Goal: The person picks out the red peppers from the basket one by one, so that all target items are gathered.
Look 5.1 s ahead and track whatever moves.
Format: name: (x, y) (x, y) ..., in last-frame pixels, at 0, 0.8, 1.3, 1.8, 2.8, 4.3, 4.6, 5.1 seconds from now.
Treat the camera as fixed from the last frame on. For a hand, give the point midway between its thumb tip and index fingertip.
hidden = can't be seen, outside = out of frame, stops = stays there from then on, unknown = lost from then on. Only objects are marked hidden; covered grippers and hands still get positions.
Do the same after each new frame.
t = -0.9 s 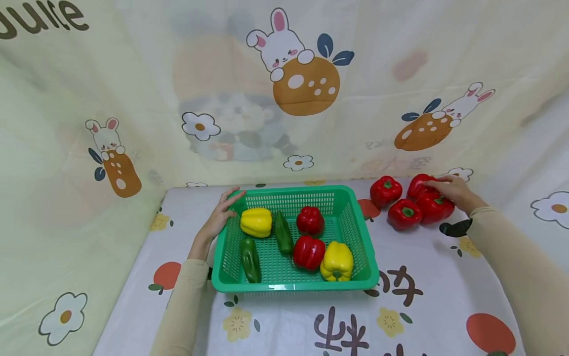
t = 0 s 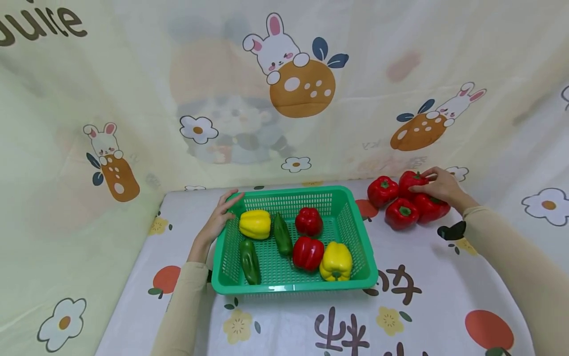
right hand: (422, 182) (420, 184) (421, 178) (421, 172) (377, 184) (328, 213) (322, 227) (318, 240)

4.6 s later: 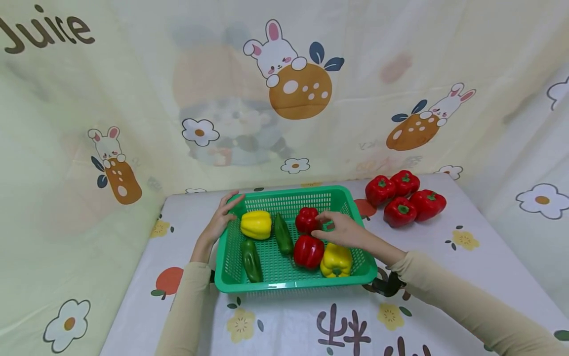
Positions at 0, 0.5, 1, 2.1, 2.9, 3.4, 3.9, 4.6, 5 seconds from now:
red bell pepper: (309, 252) (307, 252) (306, 253) (313, 236) (338, 215) (361, 208) (390, 208) (415, 221) (420, 226)
right hand: (322, 225) (318, 239) (313, 241) (324, 227) (353, 209) (377, 202) (404, 204) (430, 215) (434, 220)

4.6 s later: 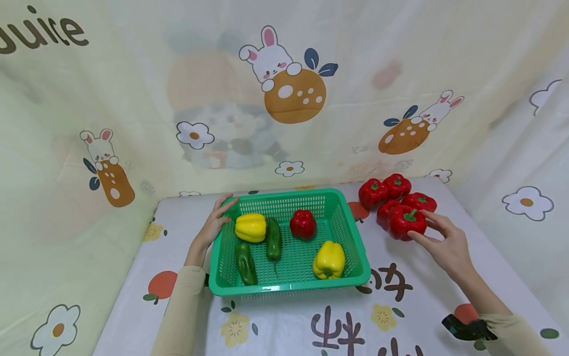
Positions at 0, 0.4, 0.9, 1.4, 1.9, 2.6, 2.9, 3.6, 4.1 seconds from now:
red bell pepper: (407, 223) (412, 228) (420, 232) (426, 234) (434, 235) stops
right hand: (421, 218) (425, 222) (434, 226) (440, 229) (447, 231) (451, 230) (450, 230) (452, 227) (452, 217)

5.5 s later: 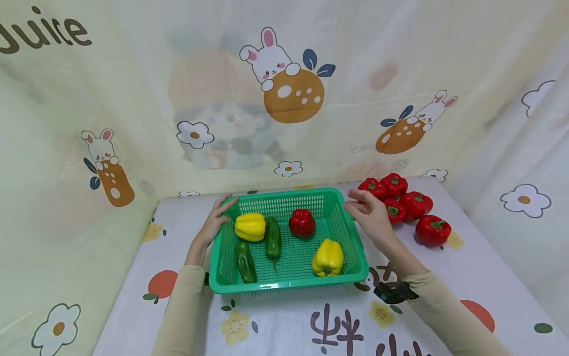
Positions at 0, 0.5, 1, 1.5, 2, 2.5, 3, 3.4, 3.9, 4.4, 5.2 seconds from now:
right hand: (353, 196) (325, 208) (312, 214) (312, 215) (315, 216) (312, 223) (315, 224) (321, 213) (315, 210) (314, 224) (312, 219)

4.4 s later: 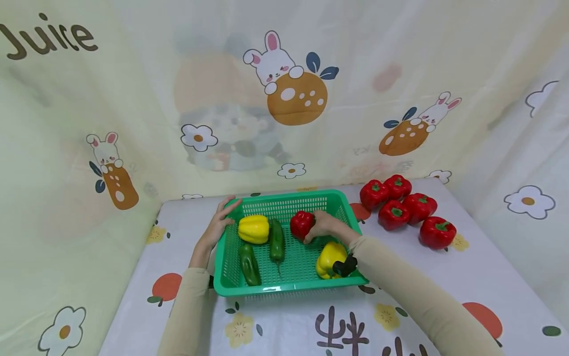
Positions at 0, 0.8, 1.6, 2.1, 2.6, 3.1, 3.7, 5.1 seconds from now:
red bell pepper: (302, 225) (305, 227) (311, 217) (318, 213) (326, 210) (341, 208) (366, 203) (393, 221)
right hand: (317, 225) (316, 221) (317, 209) (323, 206) (331, 205) (347, 200) (371, 195) (397, 216)

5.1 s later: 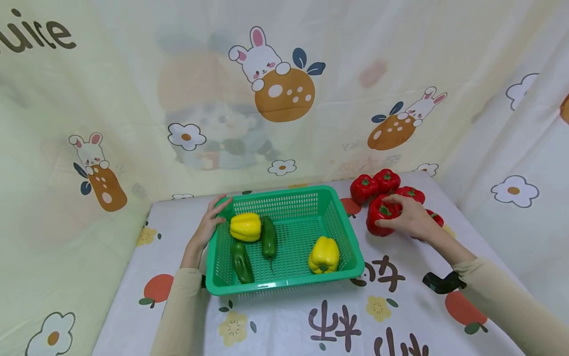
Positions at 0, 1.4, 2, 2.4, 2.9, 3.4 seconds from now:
red bell pepper: (382, 216) (395, 230) stops
right hand: (386, 210) (397, 221) (400, 222) (399, 223) stops

